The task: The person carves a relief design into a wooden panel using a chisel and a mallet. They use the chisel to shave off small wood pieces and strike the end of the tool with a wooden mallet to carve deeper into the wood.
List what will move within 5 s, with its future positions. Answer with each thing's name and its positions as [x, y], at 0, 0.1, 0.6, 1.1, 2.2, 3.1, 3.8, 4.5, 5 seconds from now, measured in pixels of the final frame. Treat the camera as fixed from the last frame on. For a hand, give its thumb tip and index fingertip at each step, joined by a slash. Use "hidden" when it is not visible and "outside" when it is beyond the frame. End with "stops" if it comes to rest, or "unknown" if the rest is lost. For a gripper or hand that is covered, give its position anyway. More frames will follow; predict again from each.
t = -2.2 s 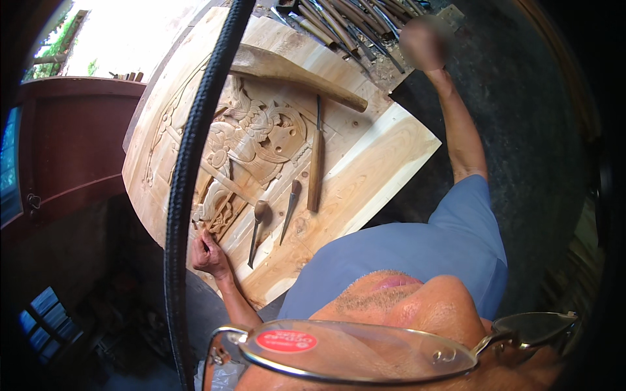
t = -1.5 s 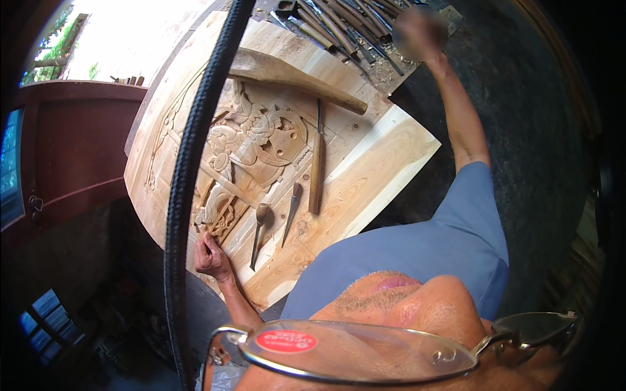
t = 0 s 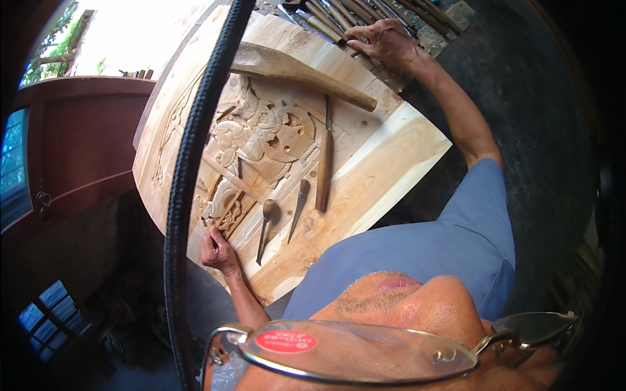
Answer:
left hand: [213, 227]/[217, 235] [213, 226]/[217, 234] [213, 226]/[217, 235] [213, 226]/[217, 235] [214, 226]/[218, 237] [206, 234]/[210, 240] [186, 228]/[185, 230] [168, 240]/[172, 245] [167, 248]/[171, 253]
right hand: [353, 40]/[349, 30] [356, 39]/[351, 29] [362, 30]/[356, 23] [337, 42]/[326, 31] [337, 36]/[319, 31] [370, 49]/[347, 42] [414, 77]/[415, 73] [405, 100]/[406, 97] [387, 90]/[386, 83]

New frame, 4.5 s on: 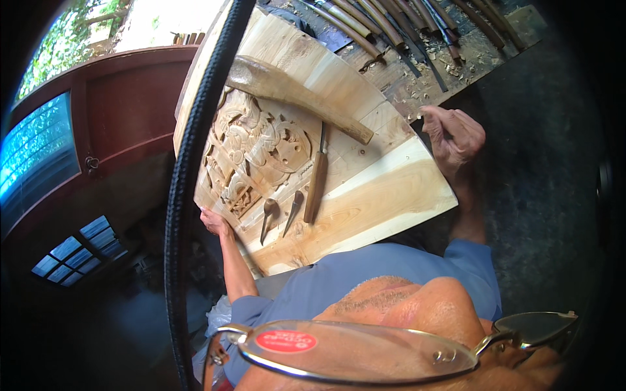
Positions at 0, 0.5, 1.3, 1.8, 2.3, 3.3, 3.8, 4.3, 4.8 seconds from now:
long chisel with dark wooden handle: [503, 24] [503, 24] [503, 24] [503, 24] outside outside outside outside outside
long chisel with brown wooden handle: [483, 25] [483, 25] [483, 25] [483, 25] outside outside stops
left hand: [201, 206]/[205, 210] [200, 213]/[204, 216] [202, 219]/[207, 219] [201, 218]/[205, 221] [201, 219]/[205, 219] [203, 221]/[205, 224] stops
right hand: [425, 113]/[427, 110] [408, 99]/[406, 92] [409, 67]/[407, 61] [461, 13]/[466, 9] outside outside [447, 6]/[456, 4] [437, 1]/[450, 1] [398, 14]/outside

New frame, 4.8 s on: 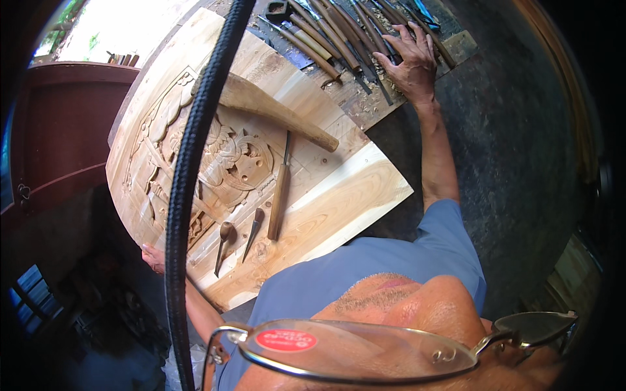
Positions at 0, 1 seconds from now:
right hand: [381, 51]/[386, 35] [359, 48]/[360, 36]

